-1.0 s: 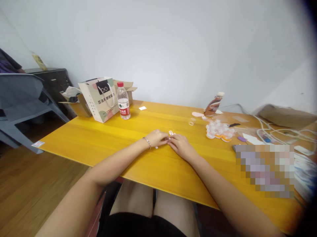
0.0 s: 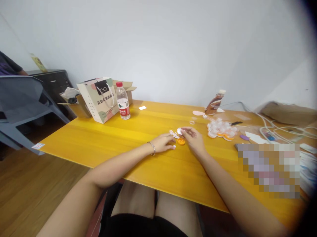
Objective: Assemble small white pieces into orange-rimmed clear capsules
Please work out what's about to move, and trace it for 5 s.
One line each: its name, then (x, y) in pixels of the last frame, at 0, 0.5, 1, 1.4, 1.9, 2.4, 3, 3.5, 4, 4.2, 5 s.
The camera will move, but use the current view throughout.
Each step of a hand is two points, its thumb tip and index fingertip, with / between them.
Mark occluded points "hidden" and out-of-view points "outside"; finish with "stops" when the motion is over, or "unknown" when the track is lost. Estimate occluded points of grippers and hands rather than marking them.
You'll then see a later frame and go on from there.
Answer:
white round disc: (179, 131) (176, 134) (176, 133) (174, 134) (174, 135) (175, 136) (173, 136) (173, 137) (170, 139) (169, 139) (186, 128)
small white piece: (174, 146) (172, 141) (171, 136) hidden hidden hidden hidden hidden hidden hidden hidden
small white piece: (157, 148) (157, 148) (157, 148) (157, 148) (157, 148) (157, 148) (162, 140) (167, 134) (168, 135) hidden hidden
left hand: (176, 148)/(176, 143) (173, 146)/(173, 146) (170, 137)/(172, 137) (172, 135)/(172, 136) (174, 137)/(171, 135) (157, 151)/(158, 144) (156, 144)/(159, 146) (167, 135)/(167, 135) (170, 135)/(170, 135) (169, 135)/(169, 136) (175, 136)/(176, 130)
right hand: (181, 130)/(182, 129) (175, 136)/(176, 131) (175, 136)/(176, 132) (173, 137)/(174, 132) (173, 137)/(174, 133) (174, 136)/(176, 133) (173, 137)/(174, 134) (172, 138)/(173, 134) (170, 140)/(171, 134) (170, 140)/(171, 135) (185, 130)/(187, 125)

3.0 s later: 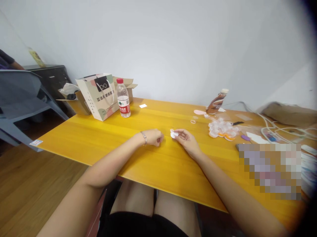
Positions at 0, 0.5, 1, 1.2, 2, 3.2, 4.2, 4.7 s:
white round disc: (174, 135) (174, 136) (171, 138) (170, 138) (187, 127) (178, 131) (176, 133) (172, 136)
orange round cap: (182, 140) (182, 140) (182, 140) (182, 140) (182, 140) (172, 128) (174, 133) (172, 134)
small white piece: (163, 139) (168, 133) (169, 134) hidden hidden hidden hidden hidden
left hand: (157, 143)/(159, 144) (168, 134)/(168, 134) (171, 134)/(171, 134) (170, 134)/(170, 135) (177, 135)/(178, 129) (172, 129)/(173, 124) (175, 136)/(177, 129) (173, 139)/(176, 133)
right hand: (174, 136)/(175, 133) (173, 137)/(174, 133) (171, 139)/(172, 133) (171, 140)/(172, 134) (186, 129)/(189, 124) (176, 135)/(178, 129) (175, 138)/(176, 130) (173, 140)/(176, 134)

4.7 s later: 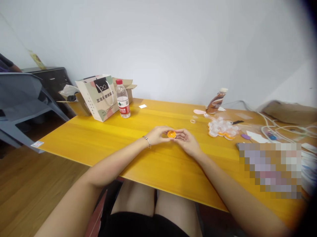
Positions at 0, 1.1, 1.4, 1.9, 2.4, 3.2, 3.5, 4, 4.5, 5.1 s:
white round disc: (171, 136) (170, 146) stops
orange round cap: (171, 134) (170, 144) stops
patterned white piece: hidden (176, 136) (181, 134) (181, 133) (175, 132) (174, 134) (184, 129) (177, 131) (176, 131) (174, 132)
left hand: (173, 139)/(176, 133) (166, 135)/(172, 134) (166, 134)/(166, 134) (166, 133)/(168, 134) (171, 133)/(171, 129) (173, 136)/(175, 133) (172, 134)/(175, 130) (171, 137)/(174, 134) (170, 135)/(169, 134) (174, 133)/(171, 135)
right hand: (172, 140)/(176, 133) (176, 137)/(176, 137) (179, 134)/(181, 129) (182, 131)/(180, 131) (177, 135)/(177, 133) (175, 136)/(174, 135) (186, 128)/(185, 130) (178, 131)/(180, 131) (177, 130)/(178, 131) (175, 132)/(175, 132)

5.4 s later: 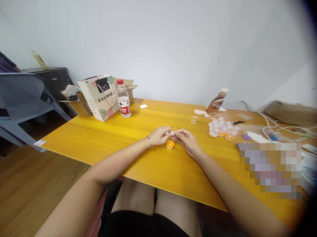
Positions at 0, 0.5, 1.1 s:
left hand: (173, 135)/(172, 135) (170, 132)/(171, 125) (173, 133)/(176, 133)

